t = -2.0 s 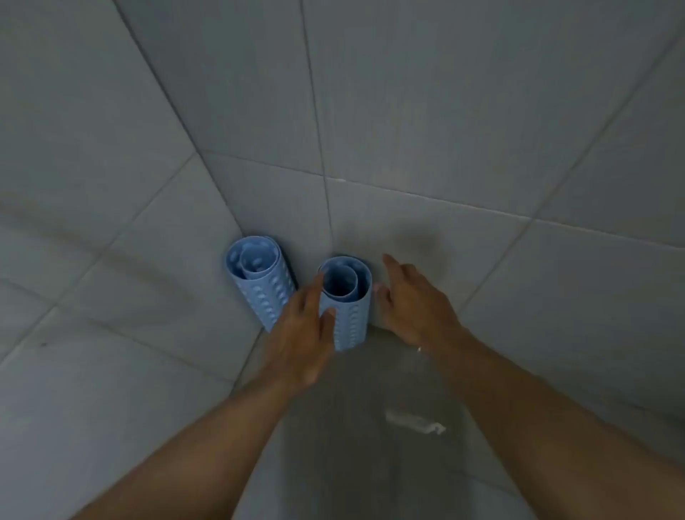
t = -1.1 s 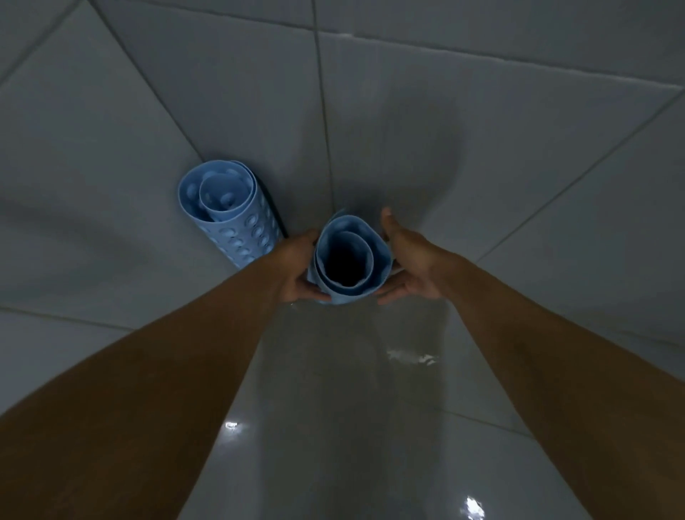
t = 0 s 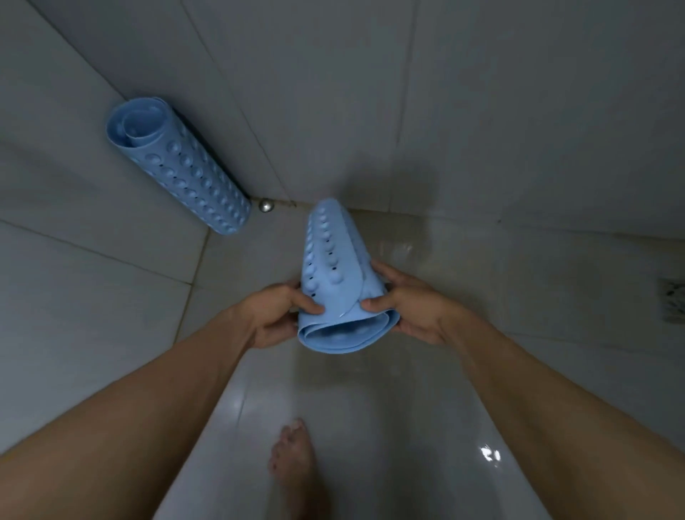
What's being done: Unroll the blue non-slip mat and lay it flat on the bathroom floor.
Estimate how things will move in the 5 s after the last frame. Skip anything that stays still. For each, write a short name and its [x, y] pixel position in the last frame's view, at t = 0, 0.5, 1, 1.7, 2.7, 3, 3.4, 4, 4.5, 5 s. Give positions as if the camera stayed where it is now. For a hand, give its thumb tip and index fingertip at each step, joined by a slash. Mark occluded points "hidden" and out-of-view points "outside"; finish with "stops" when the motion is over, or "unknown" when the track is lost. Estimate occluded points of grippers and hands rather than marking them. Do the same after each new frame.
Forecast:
blue non-slip mat: [341, 277] [412, 321] [407, 337] [407, 336] [394, 339] [398, 340] [408, 339] [421, 348] [432, 352] [443, 354]
left hand: [327, 317]/[339, 289] [400, 372]/[404, 310] [393, 344]/[394, 330] [398, 338]/[376, 312] [378, 357]/[368, 329] [389, 355]/[379, 329] [389, 355]/[378, 330] [408, 361]/[391, 336] [432, 367]/[417, 341] [469, 369]/[463, 341]
right hand: [358, 312]/[360, 266] [430, 378]/[437, 317] [422, 364]/[418, 338] [426, 363]/[428, 328] [420, 363]/[411, 330] [426, 353]/[418, 333] [421, 357]/[435, 326] [442, 367]/[464, 339] [465, 368]/[492, 344] [517, 391]/[525, 361]

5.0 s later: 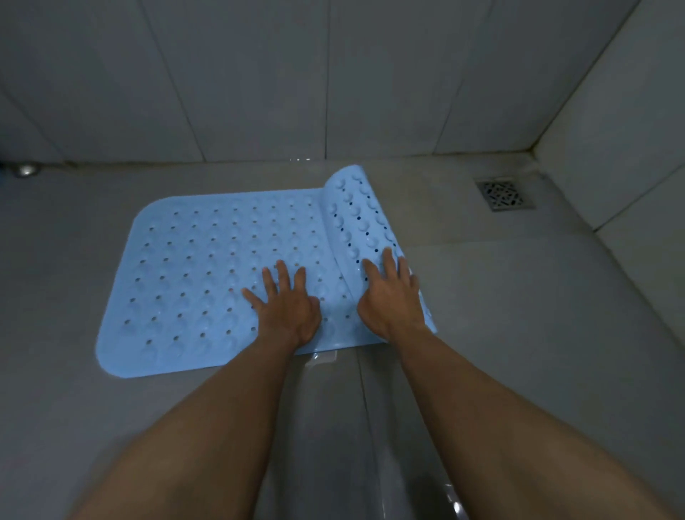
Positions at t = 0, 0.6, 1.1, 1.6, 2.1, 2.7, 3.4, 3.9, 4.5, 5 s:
blue non-slip mat: [268, 273] [270, 271] [291, 271] [319, 264] [318, 266] [319, 262] [316, 260] [313, 263] [305, 252] [320, 261]
left hand: [313, 293]/[300, 264] [372, 281]/[360, 254] [357, 282]/[348, 257] [284, 281]/[238, 265] [284, 279]/[237, 261] [284, 275]/[241, 255] [249, 256]/[221, 245] [211, 222]/[197, 200] [214, 216]/[200, 194] [216, 217]/[198, 196]
right hand: [367, 295]/[368, 258] [413, 285]/[424, 239] [412, 283]/[433, 258] [348, 293]/[385, 258] [346, 293]/[383, 259] [348, 290]/[383, 255] [345, 276]/[381, 249] [232, 215]/[249, 192] [238, 213]/[254, 190] [248, 214]/[256, 191]

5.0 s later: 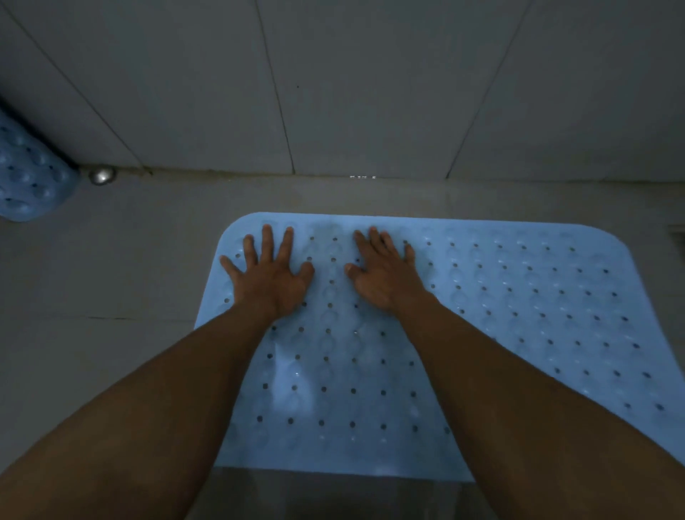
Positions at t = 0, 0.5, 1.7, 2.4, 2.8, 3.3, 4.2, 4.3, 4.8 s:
blue non-slip mat: [439, 339] [401, 341] [421, 334] [427, 326] [410, 338] [437, 343] [433, 340] stops
left hand: [309, 261]/[287, 227] [475, 278]/[450, 238] [521, 280]/[492, 240] [512, 275]/[484, 238] [498, 271]/[480, 239] [326, 357]/[303, 310] [272, 366]/[241, 322] [268, 364]/[241, 322] [300, 382]/[240, 322]
right hand: [349, 262]/[359, 227] [529, 281]/[551, 245] [532, 282]/[548, 247] [523, 279]/[537, 234] [523, 278]/[539, 241] [369, 366]/[397, 310] [315, 388]/[354, 328] [325, 383]/[356, 329] [332, 378]/[357, 331]

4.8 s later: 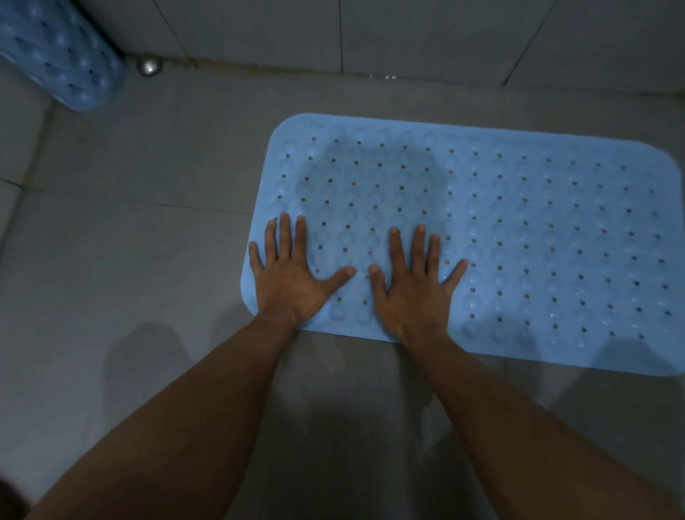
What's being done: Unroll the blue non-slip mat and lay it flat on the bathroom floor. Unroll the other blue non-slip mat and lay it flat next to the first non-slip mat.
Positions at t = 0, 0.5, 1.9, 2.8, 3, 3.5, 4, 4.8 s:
blue non-slip mat: [468, 240] [468, 237] [375, 225] [377, 219] [385, 212] [393, 226] stops
blue non-slip mat: [60, 51] [60, 51] [60, 51] [60, 51] [60, 51] [60, 51] [60, 51] outside
left hand: [351, 267]/[297, 215] [354, 273]/[296, 214] [562, 276]/[515, 224] [564, 273]/[507, 221] [540, 261]/[503, 220] [426, 203]/[402, 148] outside outside
right hand: [378, 267]/[402, 230] [385, 270]/[399, 232] [589, 280]/[617, 241] [589, 279]/[617, 240] [584, 274]/[608, 239] [518, 213]/[544, 151] [268, 28]/outside outside

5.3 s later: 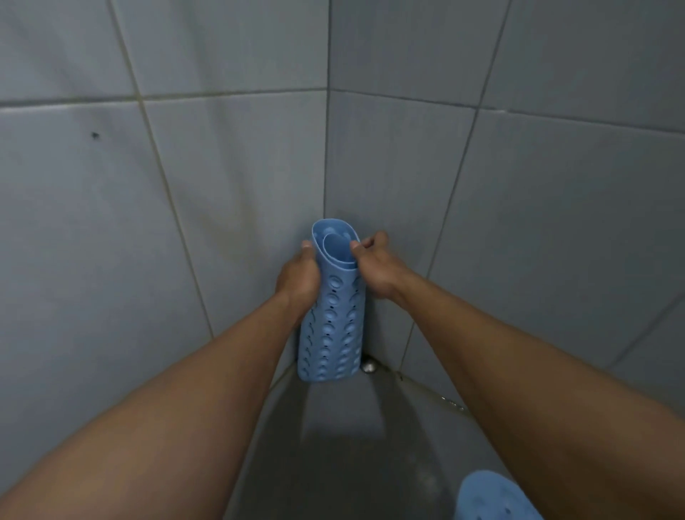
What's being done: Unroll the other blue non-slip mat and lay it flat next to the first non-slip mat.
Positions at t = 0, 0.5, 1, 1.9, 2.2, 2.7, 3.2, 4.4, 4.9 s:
blue non-slip mat: [334, 303] [363, 336] [362, 417] [416, 453] [424, 509] outside outside outside outside
left hand: [306, 239]/[328, 265] [341, 339]/[353, 361] [364, 466]/[368, 465] outside outside unknown
right hand: [355, 241]/[362, 248] [394, 314]/[382, 344] [389, 449]/[381, 434] outside outside unknown

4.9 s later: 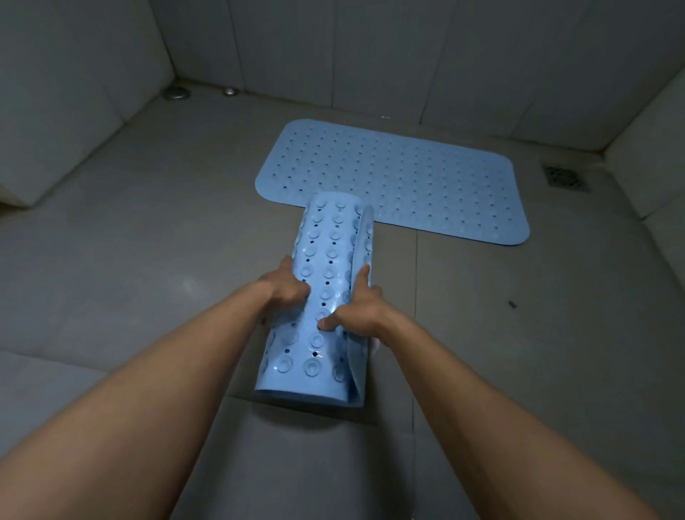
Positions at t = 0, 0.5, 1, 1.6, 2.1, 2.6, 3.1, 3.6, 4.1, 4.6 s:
blue non-slip mat: [323, 296] [329, 298] [327, 298] [352, 300] [351, 302] [362, 308] [362, 307] [378, 314] [388, 309] [379, 312]
left hand: [304, 287]/[295, 265] [324, 289]/[305, 243] [329, 303]/[310, 243] [332, 291]/[331, 249] [323, 297]/[313, 246] [314, 290]/[315, 256] [314, 300]/[293, 254] [313, 307]/[299, 265] [283, 299]/[278, 256] [271, 292]/[265, 253]
right hand: [320, 320]/[367, 263] [356, 324]/[381, 280] [338, 331]/[340, 305] [368, 346]/[380, 308] [346, 336]/[368, 301] [374, 348]/[390, 306] [337, 329]/[365, 297] [340, 323]/[358, 294] [362, 324]/[387, 295] [320, 330]/[349, 294]

